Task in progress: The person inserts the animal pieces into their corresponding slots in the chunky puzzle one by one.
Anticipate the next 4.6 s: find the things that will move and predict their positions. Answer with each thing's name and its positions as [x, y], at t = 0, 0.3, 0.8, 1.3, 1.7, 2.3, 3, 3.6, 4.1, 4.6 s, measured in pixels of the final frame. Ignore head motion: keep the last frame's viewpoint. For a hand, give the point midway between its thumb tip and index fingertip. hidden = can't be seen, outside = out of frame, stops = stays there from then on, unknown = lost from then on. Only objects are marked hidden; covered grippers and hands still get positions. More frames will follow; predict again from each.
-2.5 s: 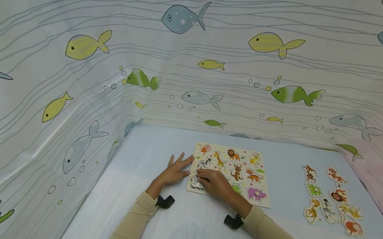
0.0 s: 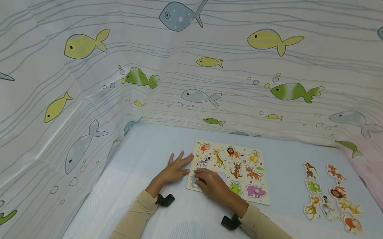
right hand: [191, 181] [193, 175] [213, 169] [239, 170] [266, 169] [311, 174] [337, 185] [339, 187] stops

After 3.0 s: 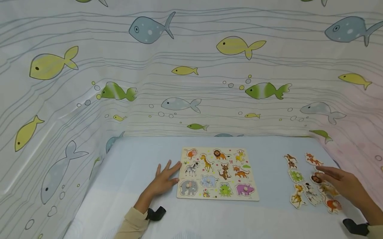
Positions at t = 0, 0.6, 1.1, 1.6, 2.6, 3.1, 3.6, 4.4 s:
lion puzzle piece: [318, 178] [318, 178] [318, 178] [317, 179] [313, 172] [299, 166] [284, 162] [259, 155]
right hand: [315, 172] [317, 173] [317, 175] [315, 175] [313, 170] [299, 168] [285, 163] [259, 156]

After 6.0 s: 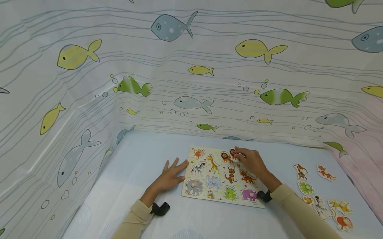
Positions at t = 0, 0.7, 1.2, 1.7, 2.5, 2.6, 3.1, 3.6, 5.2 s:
lion puzzle piece: [235, 154] [228, 154] stops
right hand: [232, 154] [225, 154] [223, 153] [222, 155] [221, 157] [222, 157] [222, 154] [228, 149] [334, 193]

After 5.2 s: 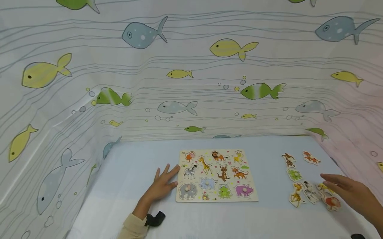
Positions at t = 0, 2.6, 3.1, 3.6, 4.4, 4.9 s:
orange monkey puzzle piece: [332, 202] [329, 201] [334, 201] [329, 194] [277, 164] [240, 154]
right hand: [320, 179] [329, 197] [336, 198] [328, 191] [274, 163] [238, 153]

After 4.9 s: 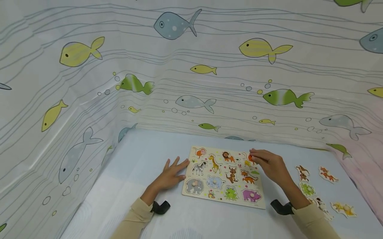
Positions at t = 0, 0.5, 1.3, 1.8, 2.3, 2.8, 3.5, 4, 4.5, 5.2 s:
orange monkey puzzle piece: [251, 158] [237, 152] [213, 148] [202, 149] [200, 151] stops
right hand: [250, 157] [234, 151] [209, 147] [198, 147] [196, 149] [195, 150] [194, 152] [195, 151] [195, 148] [217, 155]

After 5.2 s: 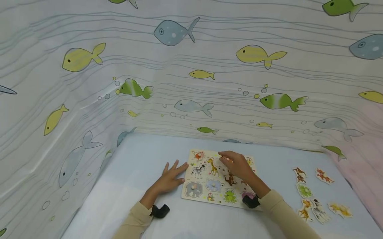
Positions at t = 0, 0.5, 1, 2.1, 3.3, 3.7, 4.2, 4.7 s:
zebra puzzle piece: [320, 211] [320, 211] [320, 211] [320, 211] [319, 210] [319, 211] [320, 207] [313, 201]
right hand: [215, 157] [251, 162] [299, 181] [320, 204] [316, 206] [317, 205] [324, 204] [312, 197]

